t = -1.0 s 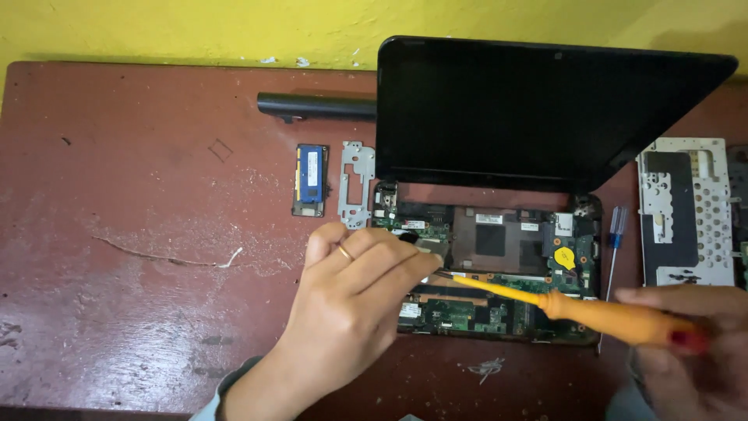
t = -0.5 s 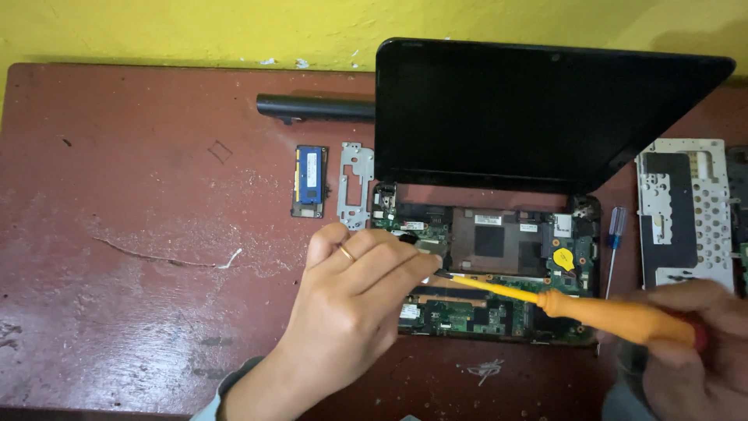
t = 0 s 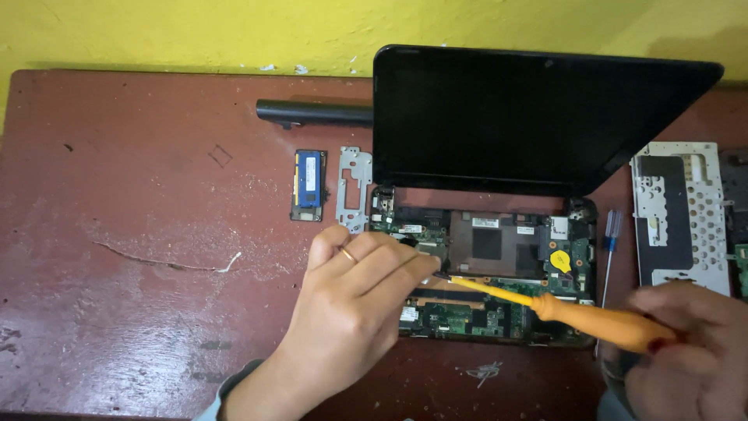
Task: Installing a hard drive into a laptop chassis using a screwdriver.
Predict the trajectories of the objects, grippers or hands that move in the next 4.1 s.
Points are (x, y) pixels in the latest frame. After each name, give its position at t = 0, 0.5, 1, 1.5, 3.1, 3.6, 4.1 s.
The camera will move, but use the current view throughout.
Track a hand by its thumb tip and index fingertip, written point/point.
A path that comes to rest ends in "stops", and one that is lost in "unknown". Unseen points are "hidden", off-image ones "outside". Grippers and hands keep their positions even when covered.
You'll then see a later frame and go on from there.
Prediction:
orange screwdriver with red cap: (570, 313) (573, 320) (568, 318) (572, 334) hidden hidden (634, 295)
left hand: (406, 262)/(434, 260) (402, 264)/(434, 261) (398, 266)/(429, 268) (399, 277)/(432, 276) (266, 285)/(274, 273) (284, 282)/(292, 278) (263, 304)/(282, 272)
right hand: (650, 332)/(645, 295) (638, 337)/(652, 295) (588, 359)/(625, 316) (585, 380)/(608, 324) unknown

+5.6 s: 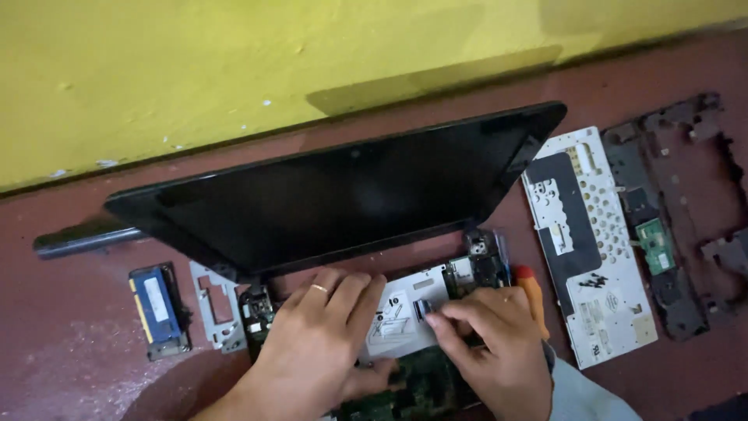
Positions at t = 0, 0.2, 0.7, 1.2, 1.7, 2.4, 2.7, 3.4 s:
left hand: (384, 368)/(380, 280) (389, 363)/(386, 275) (390, 358)/(385, 272) (391, 357)/(385, 272) (392, 356)/(389, 272) (390, 371)/(376, 268) (316, 395)/(289, 320) outside/(172, 420)
right hand: (430, 317)/(438, 319) (432, 314)/(442, 316) (439, 314)/(444, 305) (519, 286)/(500, 272) (423, 313)/(447, 294) (426, 295)/(443, 317) (444, 304)/(469, 291) (465, 307)/(473, 303)

